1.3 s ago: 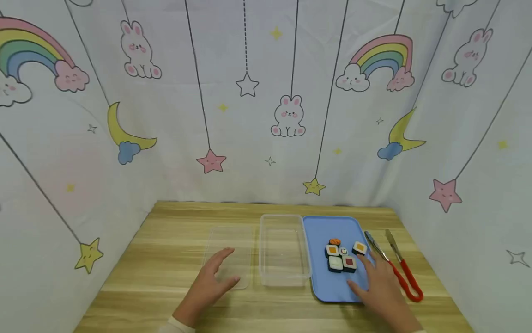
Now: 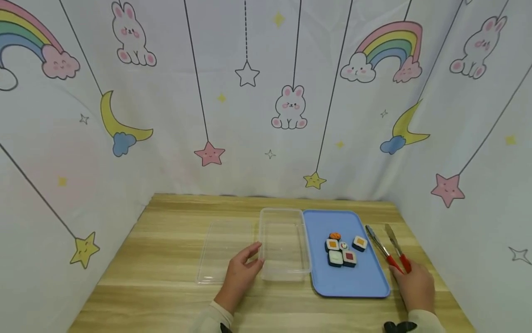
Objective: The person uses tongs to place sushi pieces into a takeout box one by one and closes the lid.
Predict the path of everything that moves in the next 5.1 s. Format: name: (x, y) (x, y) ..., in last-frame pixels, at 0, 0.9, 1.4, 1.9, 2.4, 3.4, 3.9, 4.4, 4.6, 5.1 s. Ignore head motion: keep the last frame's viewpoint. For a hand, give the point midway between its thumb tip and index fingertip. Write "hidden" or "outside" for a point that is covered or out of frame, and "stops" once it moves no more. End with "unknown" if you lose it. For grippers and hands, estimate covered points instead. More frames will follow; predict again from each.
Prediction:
red-handled metal tongs: (396, 258) (399, 268) (397, 267) (388, 248) (343, 228) (298, 229) (303, 227) (354, 230) (372, 242) (375, 247)
square sushi with orange center: (359, 243) (359, 243) (360, 244) (349, 223) (303, 213) (267, 233) stops
right hand: (392, 263) (400, 270) (399, 269) (388, 250) (344, 229) (298, 230) (303, 228) (354, 233) (372, 244) (376, 249)

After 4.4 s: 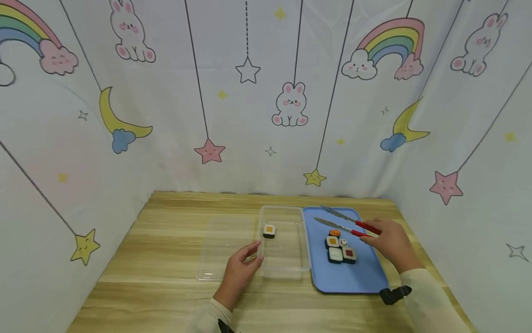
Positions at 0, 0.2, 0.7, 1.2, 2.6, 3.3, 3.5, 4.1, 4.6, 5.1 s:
red-handled metal tongs: (354, 228) (373, 240) (375, 245) (374, 245) (307, 236) (302, 236) (305, 235) (348, 230) (370, 247) (368, 244)
round sushi with orange roe: (334, 233) (334, 233) (334, 233) (334, 232) (267, 235) (268, 241) stops
right hand: (354, 230) (372, 241) (376, 246) (375, 247) (308, 236) (303, 237) (306, 236) (348, 231) (370, 249) (368, 247)

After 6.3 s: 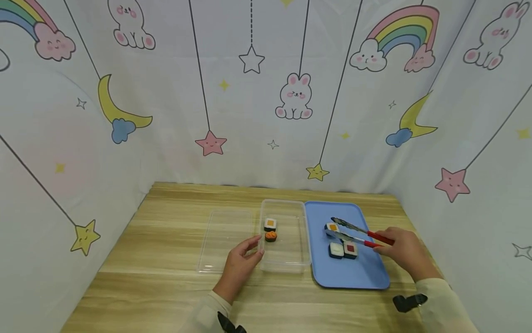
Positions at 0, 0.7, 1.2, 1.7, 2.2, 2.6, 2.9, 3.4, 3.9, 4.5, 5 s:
red-handled metal tongs: (367, 239) (327, 231) (305, 242) (302, 242) (337, 229) (380, 241) (383, 243) (384, 244) (381, 243) (382, 244) (365, 227)
square sushi with orange center: (332, 228) (288, 228) (272, 247) stops
small round white sushi roll: (344, 238) (344, 238) (344, 238) (344, 238) (344, 238) (344, 238) (344, 238) (344, 236) (344, 233) (347, 232) (328, 211)
right hand: (367, 241) (328, 232) (306, 243) (303, 242) (340, 230) (379, 242) (384, 246) (384, 246) (382, 245) (382, 246) (366, 229)

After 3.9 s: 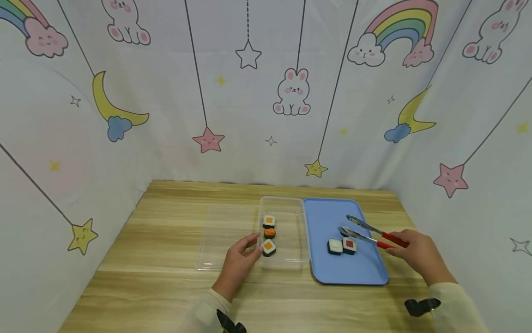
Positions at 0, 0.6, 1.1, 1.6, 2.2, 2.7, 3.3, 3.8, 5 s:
red-handled metal tongs: (380, 240) (380, 241) (364, 223) (309, 215) (296, 219) (317, 212) (371, 249) (373, 251) (343, 228)
small round white sushi roll: (343, 230) (345, 229) (327, 208) (276, 208) (268, 212) stops
square sushi with pale center: (335, 246) (335, 246) (335, 246) (335, 246) (335, 246) (335, 246) (335, 246) (334, 245) (301, 221)
right hand: (381, 241) (381, 243) (364, 225) (309, 217) (295, 221) (316, 216) (371, 251) (373, 253) (344, 230)

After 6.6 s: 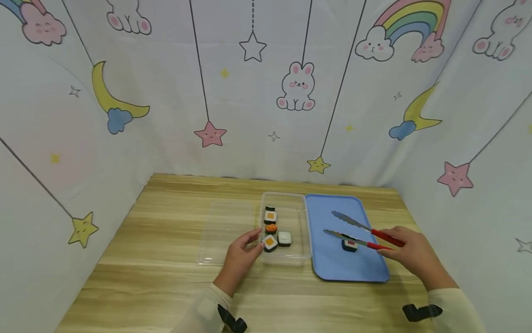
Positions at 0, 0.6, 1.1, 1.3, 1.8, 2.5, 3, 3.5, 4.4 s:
red-handled metal tongs: (371, 239) (389, 262) (383, 245) (367, 232) (324, 219) (312, 217) (372, 219) (396, 241) (394, 242)
square sushi with red center: (350, 244) (351, 243) (343, 224) (327, 215) (289, 215) (284, 223) stops
left hand: (259, 235) (259, 235) (259, 236) (259, 235) (259, 235) (259, 234) (260, 234) (260, 235) (230, 221)
right hand: (370, 239) (390, 264) (382, 248) (367, 234) (326, 222) (313, 220) (369, 222) (390, 245) (377, 219)

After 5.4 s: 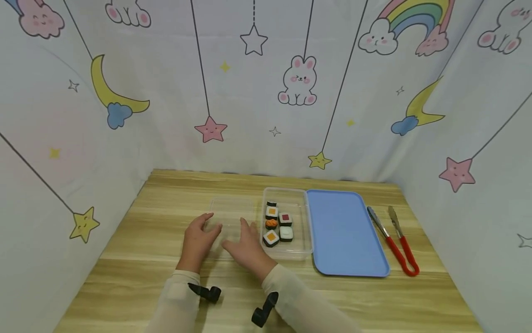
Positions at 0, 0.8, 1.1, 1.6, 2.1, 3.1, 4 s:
clear plastic lid: (228, 228) (228, 227) (225, 226) (224, 219) (247, 212) (275, 197) (283, 188)
left hand: (214, 217) (203, 217) (199, 214) (198, 208) (222, 200) (245, 188) (250, 183)
right hand: (229, 226) (230, 226) (229, 224) (236, 213) (260, 206) (296, 194) (311, 185)

